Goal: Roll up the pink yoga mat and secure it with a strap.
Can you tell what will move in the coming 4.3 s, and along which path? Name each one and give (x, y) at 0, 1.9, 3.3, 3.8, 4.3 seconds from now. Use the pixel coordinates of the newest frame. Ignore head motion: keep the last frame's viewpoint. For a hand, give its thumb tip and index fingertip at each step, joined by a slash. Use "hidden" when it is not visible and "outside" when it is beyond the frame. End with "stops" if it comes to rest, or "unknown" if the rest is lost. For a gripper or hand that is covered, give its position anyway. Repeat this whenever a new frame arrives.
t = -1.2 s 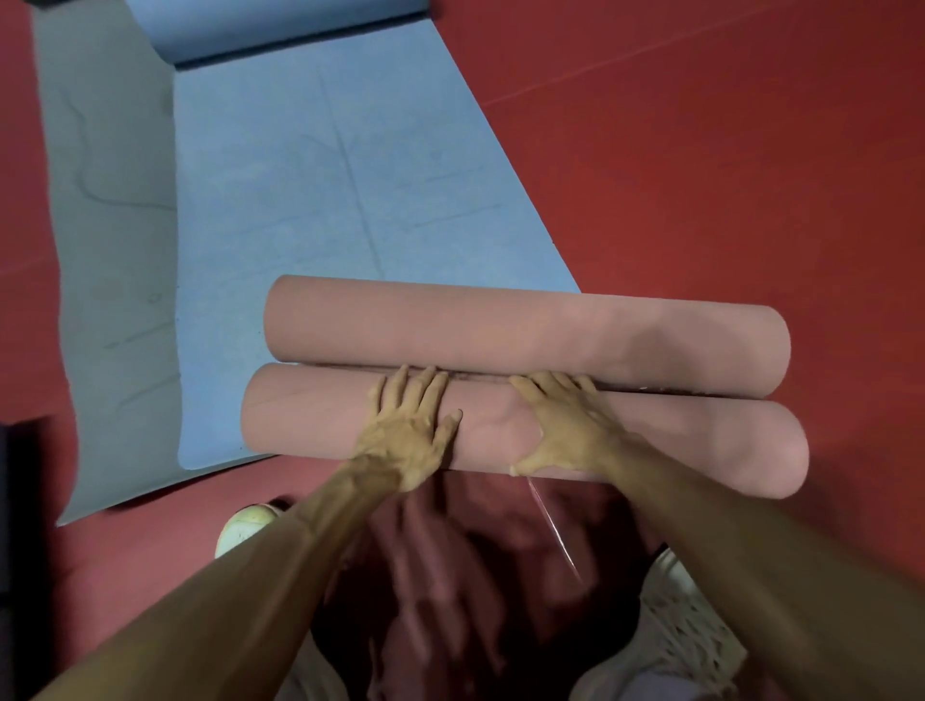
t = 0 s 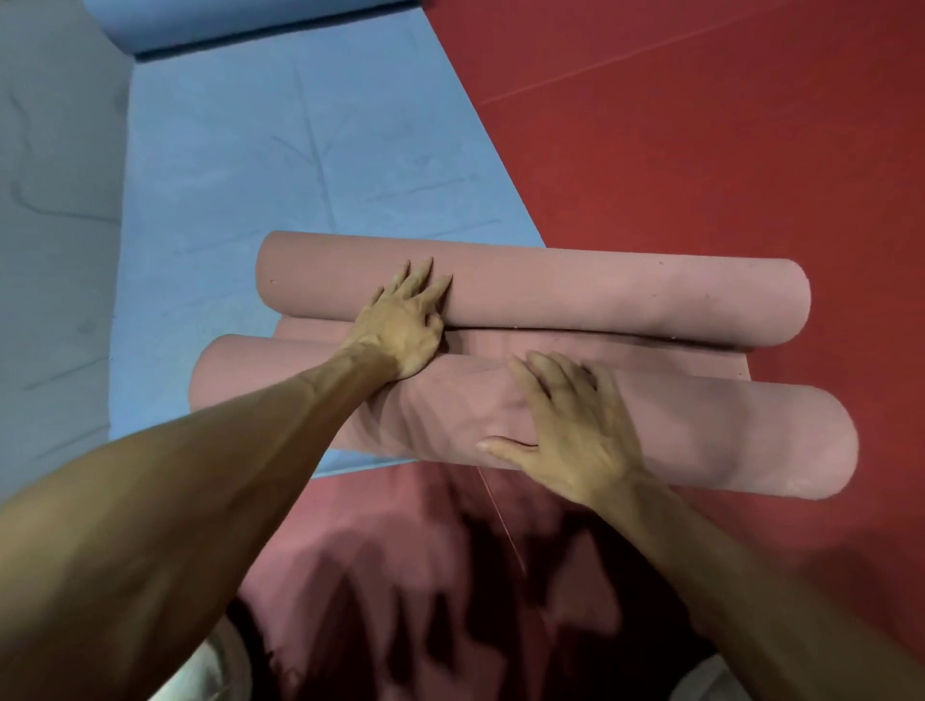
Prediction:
pink yoga mat: (523, 379) (525, 415) hidden hidden (521, 455)
left hand: (434, 309)/(446, 269) (457, 378)/(443, 328) unknown
right hand: (484, 433)/(521, 367) (506, 469)/(537, 360) unknown

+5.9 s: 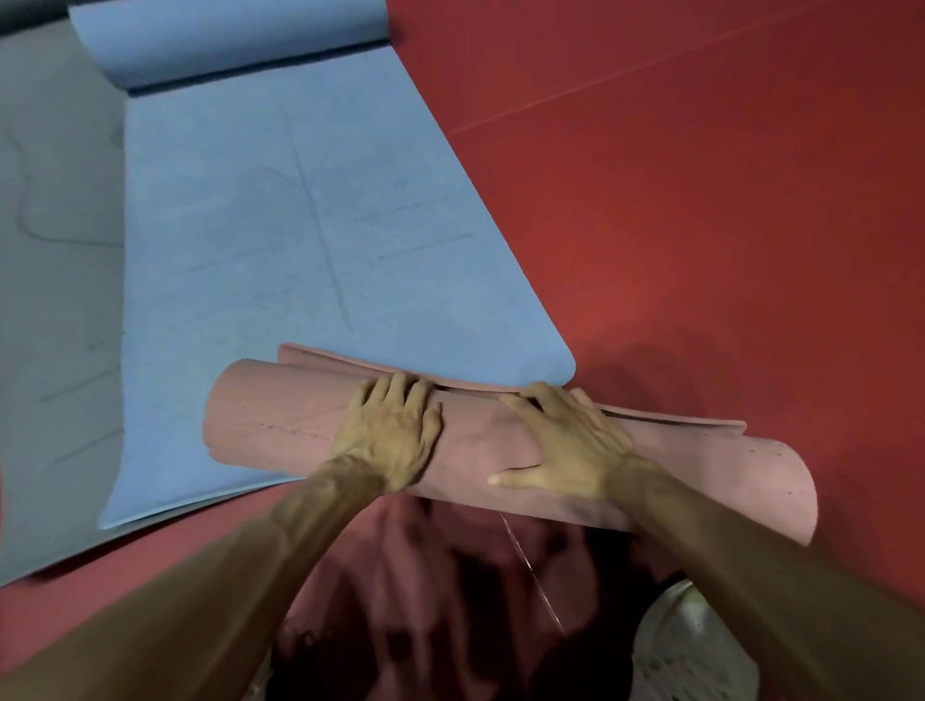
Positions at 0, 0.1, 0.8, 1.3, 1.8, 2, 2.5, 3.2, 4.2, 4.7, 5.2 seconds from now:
pink yoga mat: (503, 445) (502, 445) (504, 459) (500, 485) (495, 495) (493, 488) (531, 470) hidden outside outside hidden
left hand: (434, 406)/(421, 400) (437, 400)/(424, 394) (454, 427)/(435, 358) unknown
right hand: (495, 471)/(502, 397) (494, 441)/(512, 391) (526, 401)/(540, 419) (525, 453)/(546, 430) (542, 581)/(553, 430) (548, 570)/(550, 424) (590, 535)/(573, 412) unknown

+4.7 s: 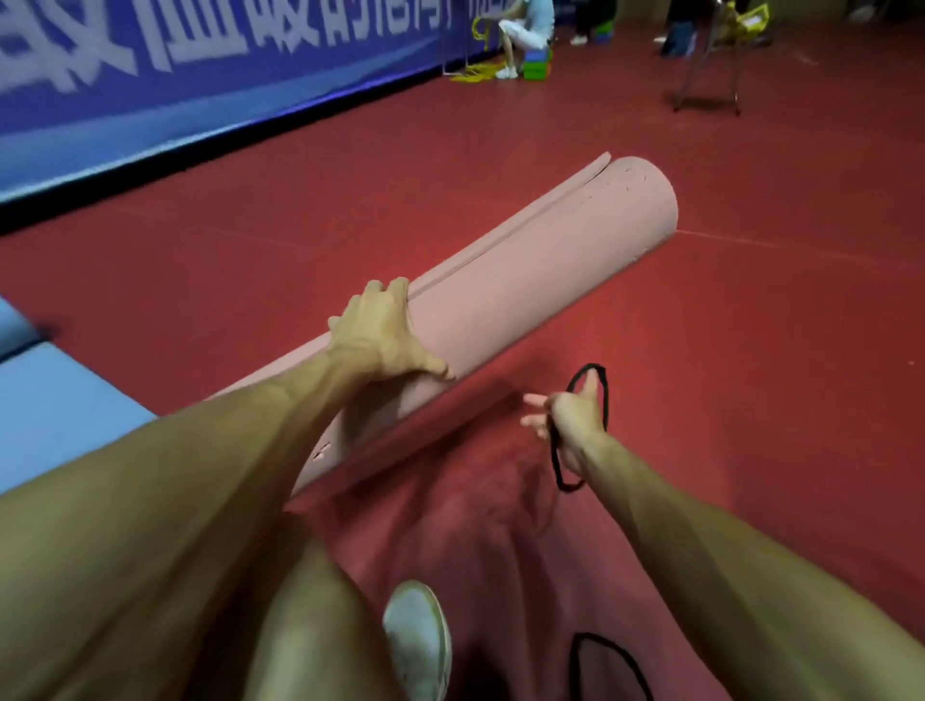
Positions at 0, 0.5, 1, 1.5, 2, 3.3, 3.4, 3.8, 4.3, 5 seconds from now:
pink yoga mat: (441, 325) outside outside outside outside outside outside outside outside outside
black elastic loop strap: (578, 426) (70, 369) outside outside outside outside outside outside outside outside
left hand: (457, 375)/(411, 298) (15, 432)/outside outside outside outside outside outside outside outside outside
right hand: (551, 413)/(581, 370) (48, 187)/(78, 244) outside outside outside outside outside outside outside outside

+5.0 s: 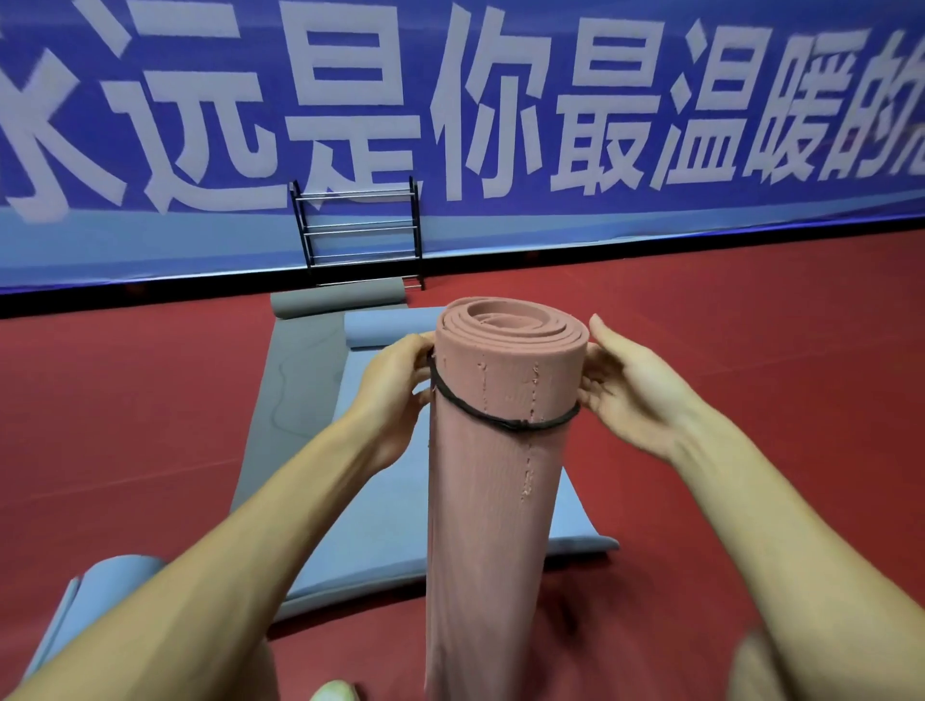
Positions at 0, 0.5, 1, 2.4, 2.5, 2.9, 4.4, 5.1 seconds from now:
pink yoga mat: (494, 520) (496, 517) (487, 522) (487, 499) (486, 496) (481, 516) (502, 558) (492, 539)
black elastic loop strap: (509, 423) (507, 423) (496, 452) (484, 527) (485, 539) (490, 634) stops
left hand: (443, 352)/(461, 353) (427, 368)/(467, 314) (476, 368)/(469, 330) (487, 512)/(464, 449) (482, 533)/(459, 462) (468, 411)/(466, 395) (496, 318)/(511, 327) (473, 319)/(488, 322)
right hand: (586, 321)/(553, 350) (563, 377)/(533, 343) (522, 476)/(523, 378) (491, 506)/(516, 441) (490, 518)/(513, 448) (503, 455)/(512, 406) (514, 313)/(517, 343) (497, 315)/(480, 330)

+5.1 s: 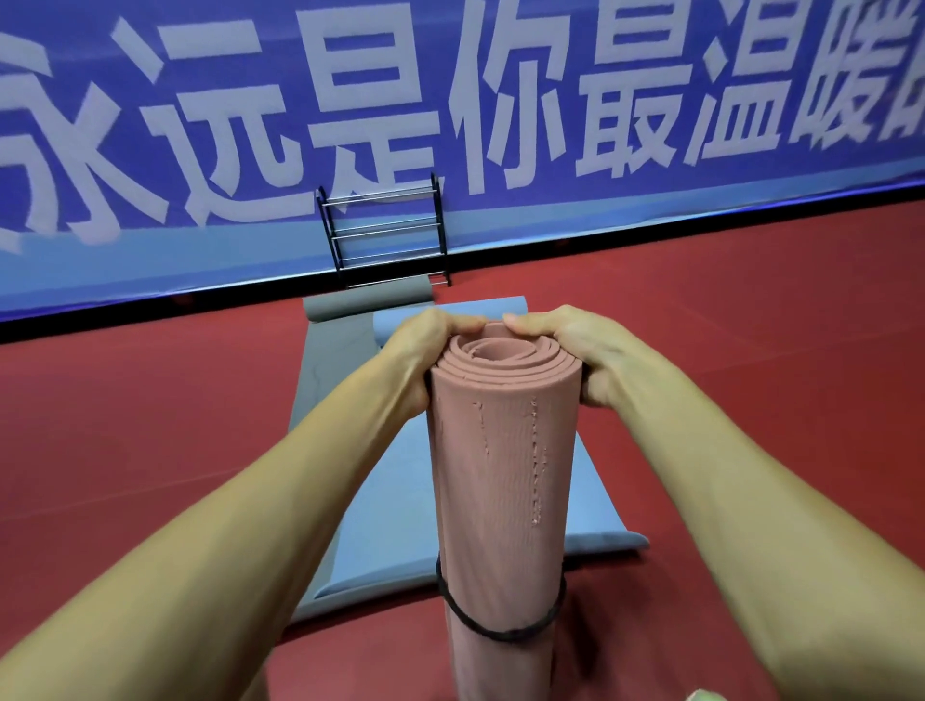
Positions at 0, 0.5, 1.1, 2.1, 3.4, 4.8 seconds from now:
pink yoga mat: (503, 549) (474, 506) (507, 506) (519, 496) (403, 353) outside
black elastic loop strap: (503, 635) (503, 635) (501, 556) (516, 557) (332, 386) outside
left hand: (478, 330)/(495, 331) (421, 308)/(426, 306) (455, 538)/(448, 474) (496, 522)/(489, 472) (352, 316)/(361, 321) outside
right hand: (501, 325)/(486, 340) (505, 360)/(486, 374) (496, 466)/(538, 419) (549, 569)/(546, 494) (377, 371)/(424, 335) outside

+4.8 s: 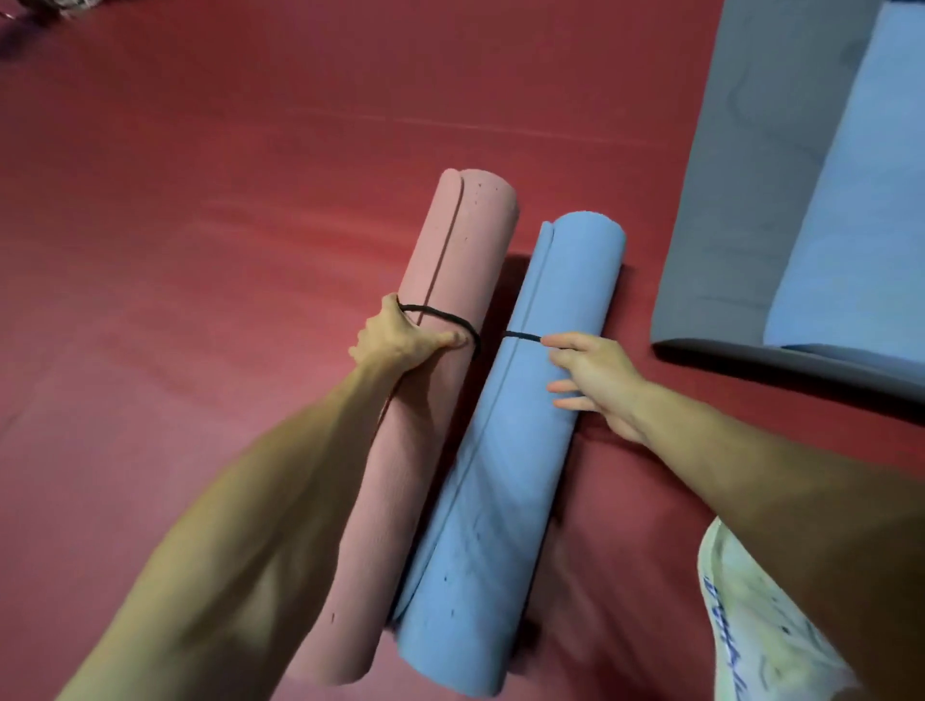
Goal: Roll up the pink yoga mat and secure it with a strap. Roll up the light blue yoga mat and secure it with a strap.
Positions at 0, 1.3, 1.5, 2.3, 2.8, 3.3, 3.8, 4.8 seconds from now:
pink yoga mat: (419, 405) (534, 244) (534, 244) hidden hidden hidden hidden hidden
light blue yoga mat: (867, 217) (867, 217) (867, 217) outside outside outside outside outside
left hand: (474, 333)/(405, 309) outside outside outside outside outside outside outside
right hand: (553, 352)/(539, 340) outside outside outside outside outside outside outside

